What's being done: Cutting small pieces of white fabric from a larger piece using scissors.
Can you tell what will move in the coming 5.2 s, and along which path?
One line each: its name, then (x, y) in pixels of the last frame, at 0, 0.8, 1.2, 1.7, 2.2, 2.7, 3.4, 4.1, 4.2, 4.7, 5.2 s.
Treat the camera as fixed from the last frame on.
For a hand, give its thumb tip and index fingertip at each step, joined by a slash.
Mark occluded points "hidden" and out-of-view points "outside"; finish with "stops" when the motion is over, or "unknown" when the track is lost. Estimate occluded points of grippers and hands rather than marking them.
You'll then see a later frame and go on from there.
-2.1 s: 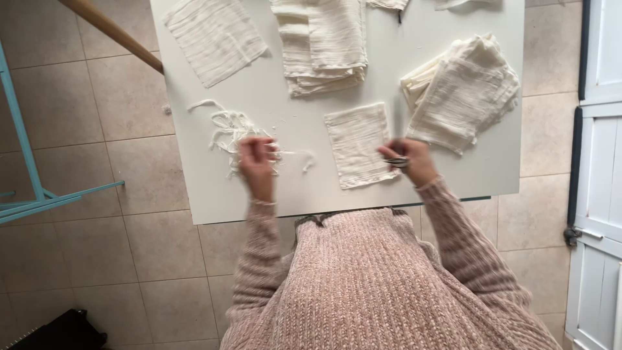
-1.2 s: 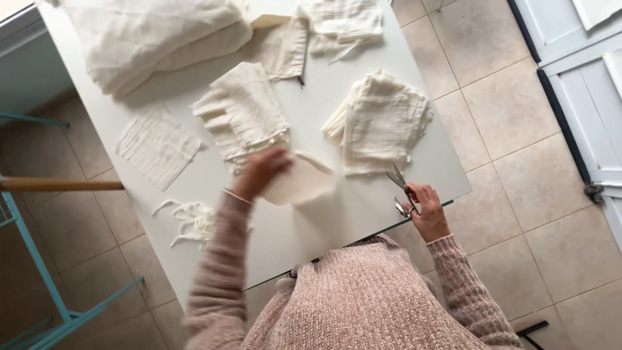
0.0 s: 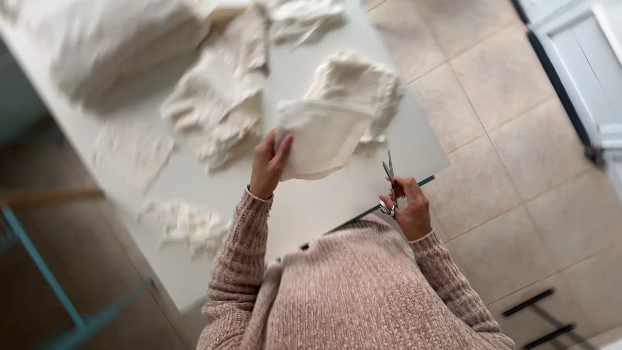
metal scissors: (392, 185) (328, 228) (322, 224) (317, 224) (318, 224) (314, 222) (310, 215) (302, 209) (301, 209) (296, 204) (296, 197)
white fabric square: (321, 138) (314, 158) (311, 160) (311, 163) (312, 165) stops
left hand: (292, 137)/(292, 143) (302, 196)/(304, 197) (299, 202)/(300, 201) (298, 206)/(300, 206) (299, 208)/(302, 207) (299, 210)/(302, 209) (300, 212)/(301, 210) (300, 213)/(302, 211) (299, 213)/(302, 211) (302, 215)/(304, 212) (304, 217)/(306, 214)
right hand: (379, 194)/(387, 177) (325, 241)/(329, 234) (319, 236)/(324, 235) (312, 236)/(322, 238) (312, 238)/(324, 240) (309, 235)/(322, 240) (305, 226)/(318, 232) (298, 220)/(311, 225) (299, 221)/(311, 225) (297, 215)/(307, 219) (299, 210)/(308, 212)

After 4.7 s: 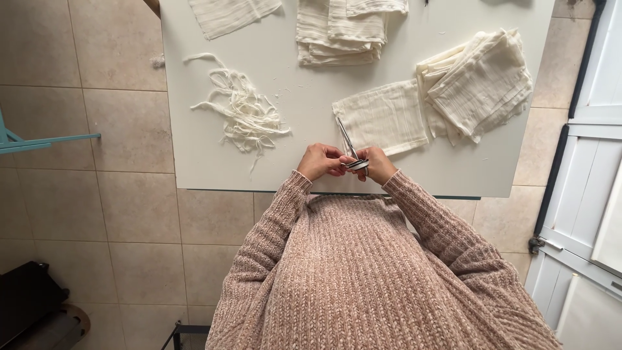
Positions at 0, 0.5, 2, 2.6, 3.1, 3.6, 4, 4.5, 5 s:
metal scissors: (350, 148) (348, 140) (349, 144) (384, 148) (371, 193) (351, 184) (353, 188) (350, 182) (348, 180)
white fabric square: (381, 119) (382, 119) (373, 116) (363, 118) (370, 115) (371, 114) (371, 115) (369, 119) (368, 120)
left hand: (344, 161)/(345, 160) (345, 165)/(345, 163) (222, 130)/(216, 124) (346, 170)/(358, 158) (325, 158)/(332, 153) (343, 159)/(341, 159) (342, 161)/(341, 162) (339, 165)/(340, 164) (339, 167)/(340, 165)
right hand: (345, 159)/(351, 169) (344, 155)/(351, 162) (338, 153)/(349, 131) (377, 148)/(383, 139) (357, 205)/(363, 211) (339, 195)/(346, 203) (340, 199)/(351, 209) (338, 193)/(349, 205) (338, 189)/(347, 202)

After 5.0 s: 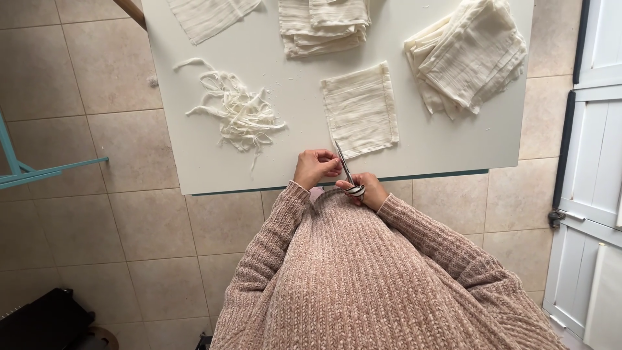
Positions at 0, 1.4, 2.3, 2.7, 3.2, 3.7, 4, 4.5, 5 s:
metal scissors: (347, 173) (342, 158) (339, 147) (338, 143) (336, 137) (330, 130) (329, 128) (325, 124) (327, 120)
left hand: (337, 162)/(337, 160) (339, 168)/(337, 166) (337, 170)/(337, 167) (340, 171)/(338, 169) (339, 174)/(337, 171) (338, 175)/(336, 172) stops
right hand: (337, 184)/(349, 196) (336, 167)/(344, 179) (334, 157)/(341, 167) (333, 152)/(341, 161) (330, 146)/(339, 157) (324, 139)/(332, 151) (324, 137)/(334, 149) (319, 131)/(329, 143) (320, 129)/(331, 140)

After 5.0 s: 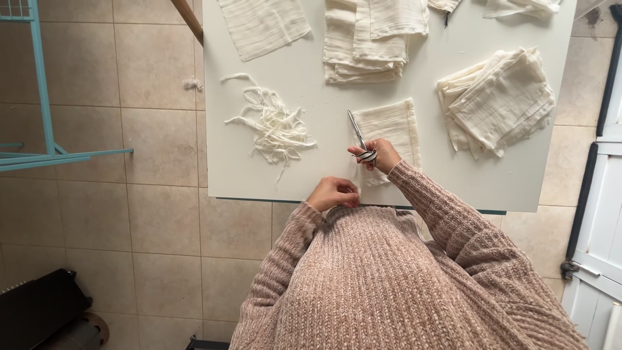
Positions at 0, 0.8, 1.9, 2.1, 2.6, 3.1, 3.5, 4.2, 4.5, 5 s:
metal scissors: (362, 142) (443, 162) (467, 161) (467, 161) (467, 161) (467, 161) (467, 161) (467, 161) (467, 161) (439, 168)
white fabric square: (388, 135) (396, 141) outside (405, 65) stops
white fabric square: (502, 101) (502, 101) (502, 101) (502, 101) (502, 86) (440, 118) (383, 151) (367, 154) (375, 143) (371, 148)
left hand: (357, 197)/(357, 193) (381, 121)/(368, 91) (395, 23)/(389, 12) (401, 83)/(392, 75) (279, 119)/(279, 98) (338, 162)/(340, 140) (358, 178)/(370, 166) (342, 168)/(350, 162) (341, 137)/(359, 124) (358, 197)/(345, 179)
right hand: (350, 149)/(359, 160) (442, 182)/(444, 157) (465, 142)/(471, 134) (448, 117)/(453, 112) (459, 110)/(463, 111) (409, 138)/(410, 139) (415, 175)/(408, 158) (412, 171)/(403, 157) (399, 188)/(399, 175) (442, 177)/(453, 169)

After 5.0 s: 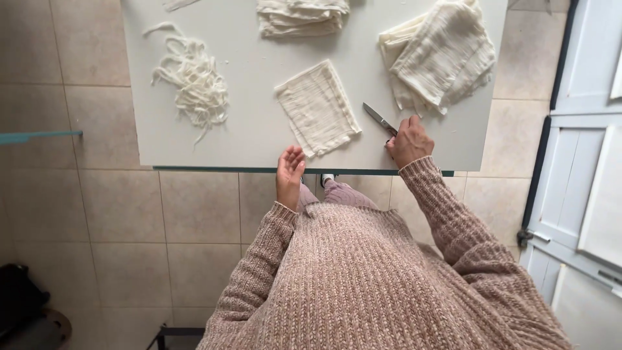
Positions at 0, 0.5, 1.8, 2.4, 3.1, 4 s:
metal scissors: (385, 125) (394, 118) (333, 164) (330, 166) (325, 157) (321, 149)
white fabric square: (318, 109) (318, 109) (335, 101) stops
left hand: (305, 162)/(292, 145) (303, 157)/(290, 138) (315, 142)/(315, 149) (316, 145)/(314, 150) stops
right hand: (395, 141)/(405, 131) (398, 135)/(405, 121) (320, 179)/(325, 181) (314, 184)/(323, 192) (311, 173)/(318, 185) (310, 167)/(317, 178)

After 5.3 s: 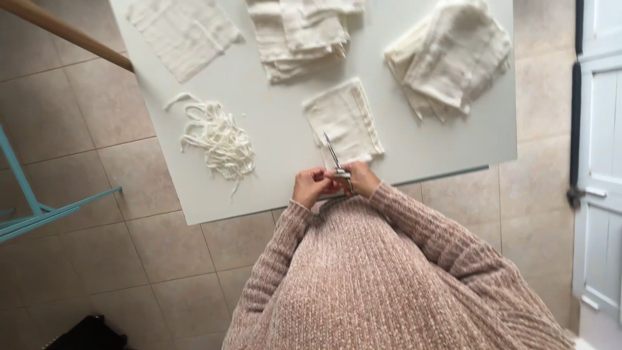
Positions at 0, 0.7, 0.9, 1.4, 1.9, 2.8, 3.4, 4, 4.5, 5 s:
metal scissors: (336, 163) (333, 155) (333, 153) (328, 145) (327, 141) (319, 126) (318, 121) (349, 117) (360, 126) (351, 190)
wide white fabric strip: hidden hidden hidden (326, 168) (325, 166) (327, 165) (325, 162) (224, 137) stops
left hand: (335, 176)/(335, 179) (332, 177)/(332, 177) (331, 177)/(331, 177) (330, 178)/(329, 180) (330, 179)/(328, 180) (330, 179)/(327, 180) (327, 178)/(326, 178) (240, 168)/(217, 164) (313, 159)/(326, 144) (314, 158)/(309, 143)
right hand: (334, 181)/(337, 183) (328, 176)/(335, 179) (324, 169)/(334, 176) (318, 160)/(328, 169) (315, 157)/(328, 165) (307, 142)/(320, 152) (306, 134)/(318, 144) (345, 133)/(357, 107) (354, 140)/(366, 121) (343, 207)/(350, 206)

